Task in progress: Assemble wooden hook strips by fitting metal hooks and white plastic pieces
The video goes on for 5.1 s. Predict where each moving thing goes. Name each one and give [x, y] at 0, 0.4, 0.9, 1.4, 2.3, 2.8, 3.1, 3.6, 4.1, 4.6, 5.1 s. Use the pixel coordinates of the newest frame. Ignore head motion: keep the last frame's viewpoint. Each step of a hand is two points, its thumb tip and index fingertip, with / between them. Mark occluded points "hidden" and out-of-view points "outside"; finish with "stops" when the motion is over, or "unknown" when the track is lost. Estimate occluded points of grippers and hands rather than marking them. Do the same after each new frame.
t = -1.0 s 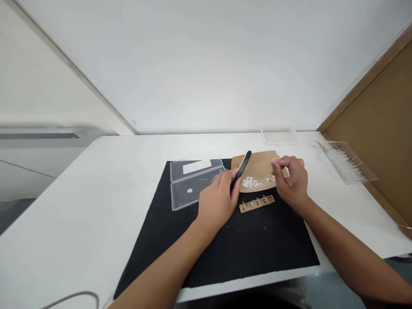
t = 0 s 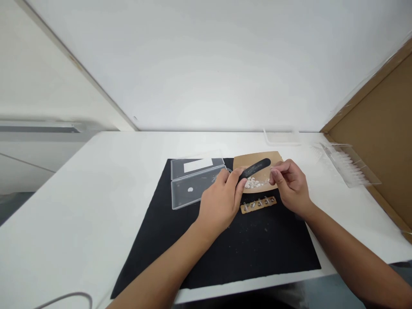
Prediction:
black curved nail file: [252, 170] [256, 175] [255, 172] [254, 171] [253, 170] [254, 170] [256, 172] [236, 169] [208, 158] [199, 153] [186, 147]
left hand: [243, 179]/[243, 169] [247, 184]/[248, 182] [249, 186]/[255, 179] [248, 184]/[253, 179] [248, 183]/[252, 177] [249, 184]/[253, 181] [251, 186]/[256, 184] [235, 176]/[237, 177] [207, 165]/[206, 160] [197, 156]/[202, 155] [183, 150]/[185, 146]
right hand: [273, 172]/[274, 176] [269, 172]/[271, 176] [261, 173]/[265, 179] [260, 170]/[264, 177] [259, 170]/[263, 178] [260, 169]/[264, 177] [264, 166]/[268, 174] [266, 171]/[271, 177] [266, 174]/[271, 179] [265, 181]/[271, 186] [259, 189]/[266, 191]

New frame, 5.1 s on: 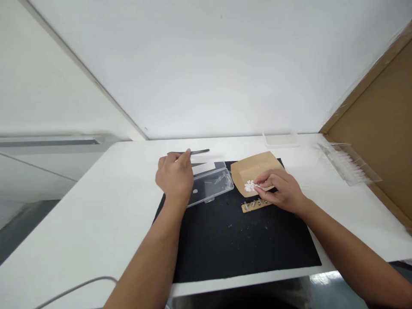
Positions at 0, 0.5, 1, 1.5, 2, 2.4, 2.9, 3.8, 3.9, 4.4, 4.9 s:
small metal peg: [272, 199] [272, 199] [272, 199] [272, 198] [273, 199] [275, 198] [276, 198] [282, 194] [283, 195] [271, 205] [270, 199]
left hand: [188, 155]/[189, 152] [197, 158]/[195, 147] [261, 213]/[254, 203] [261, 217]/[249, 205] [258, 215]/[248, 203] [254, 212]/[249, 202] [253, 212]/[250, 201] [259, 212]/[252, 200] [265, 212]/[258, 199] [269, 208]/[266, 206] [266, 203]/[270, 204]
right hand: [257, 188]/[264, 190] [263, 199]/[266, 185] [278, 206]/[279, 200] [272, 203]/[277, 199] [273, 206]/[272, 197] [276, 206]/[276, 196] [277, 207]/[278, 196] [283, 205]/[286, 194] [283, 207]/[287, 194] [272, 219]/[278, 204] [270, 210]/[278, 198]

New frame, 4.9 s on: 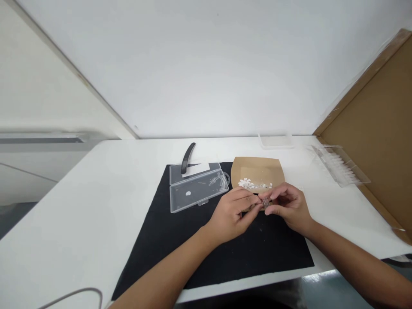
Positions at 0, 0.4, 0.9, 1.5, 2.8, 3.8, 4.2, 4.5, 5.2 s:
right hand: [265, 213]/[273, 200] [263, 214]/[270, 204] [263, 210]/[271, 204] [268, 205]/[275, 201] [268, 214]/[268, 208] [272, 223]/[271, 209] [267, 215]/[271, 205] [268, 213]/[272, 208] [264, 215]/[267, 208]

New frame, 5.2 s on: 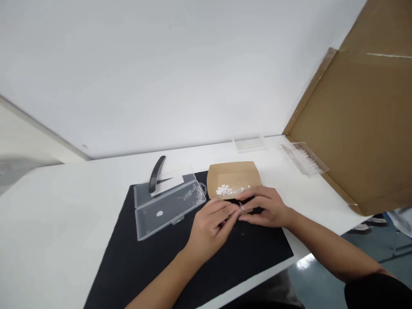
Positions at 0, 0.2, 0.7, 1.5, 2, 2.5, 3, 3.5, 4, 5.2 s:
small metal peg: [241, 207] [242, 210] [241, 208] [242, 211] [242, 207] [242, 205] [254, 191] [251, 195] [249, 203] [248, 207]
left hand: [239, 211]/[242, 212] [239, 211]/[242, 212] [239, 212]/[239, 211] [238, 213]/[239, 212] [237, 213]/[238, 209] [237, 213]/[236, 206] [230, 211]/[228, 213] [225, 204]/[236, 197] [234, 219]/[237, 205] [231, 219]/[231, 209]
right hand: [242, 220]/[243, 212] [242, 218]/[244, 203] [243, 217]/[240, 203] [242, 219]/[240, 206] [243, 217]/[242, 203] [245, 214]/[243, 202] [257, 192]/[256, 184] [252, 201]/[251, 192] [253, 210]/[250, 202] [251, 214]/[247, 202]

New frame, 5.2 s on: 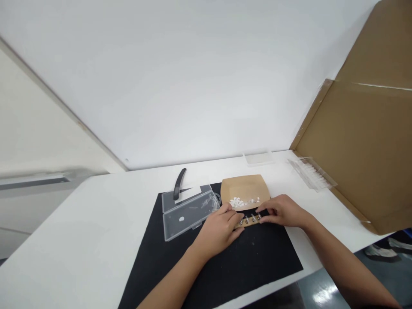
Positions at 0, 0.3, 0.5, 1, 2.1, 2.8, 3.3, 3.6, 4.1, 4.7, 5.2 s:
right hand: [261, 223]/[258, 212] [263, 222]/[259, 213] [260, 224]/[257, 213] [261, 223]/[258, 213] [260, 224]/[258, 213] [260, 226]/[261, 214] [261, 225]/[262, 213] [262, 222]/[262, 213] [267, 223]/[262, 214] [270, 221]/[267, 219] [269, 221]/[268, 219]

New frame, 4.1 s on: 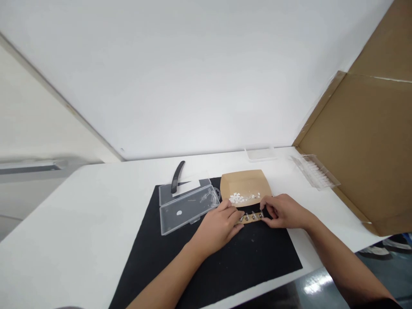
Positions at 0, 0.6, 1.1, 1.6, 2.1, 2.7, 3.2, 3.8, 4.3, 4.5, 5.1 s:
small metal peg: [261, 214] [264, 213] [263, 212] [263, 211] [262, 211] [262, 209] [265, 205] [255, 215] stops
left hand: [243, 224]/[243, 216] [243, 224]/[244, 215] [243, 224]/[244, 215] [243, 224]/[243, 214] [244, 224]/[243, 214] [243, 224]/[244, 215] [244, 224]/[244, 215] [250, 226]/[250, 215] [253, 223]/[251, 217] [251, 220]/[251, 215] [250, 217]/[252, 213]
right hand: [267, 220]/[263, 211] [271, 218]/[268, 216] [270, 218]/[269, 216] [269, 217]/[271, 214] [267, 215]/[266, 211] [266, 212]/[264, 210] [268, 206]/[268, 208] [256, 216]/[255, 218] [254, 220]/[251, 217] [254, 221]/[252, 217] [254, 217]/[253, 215]

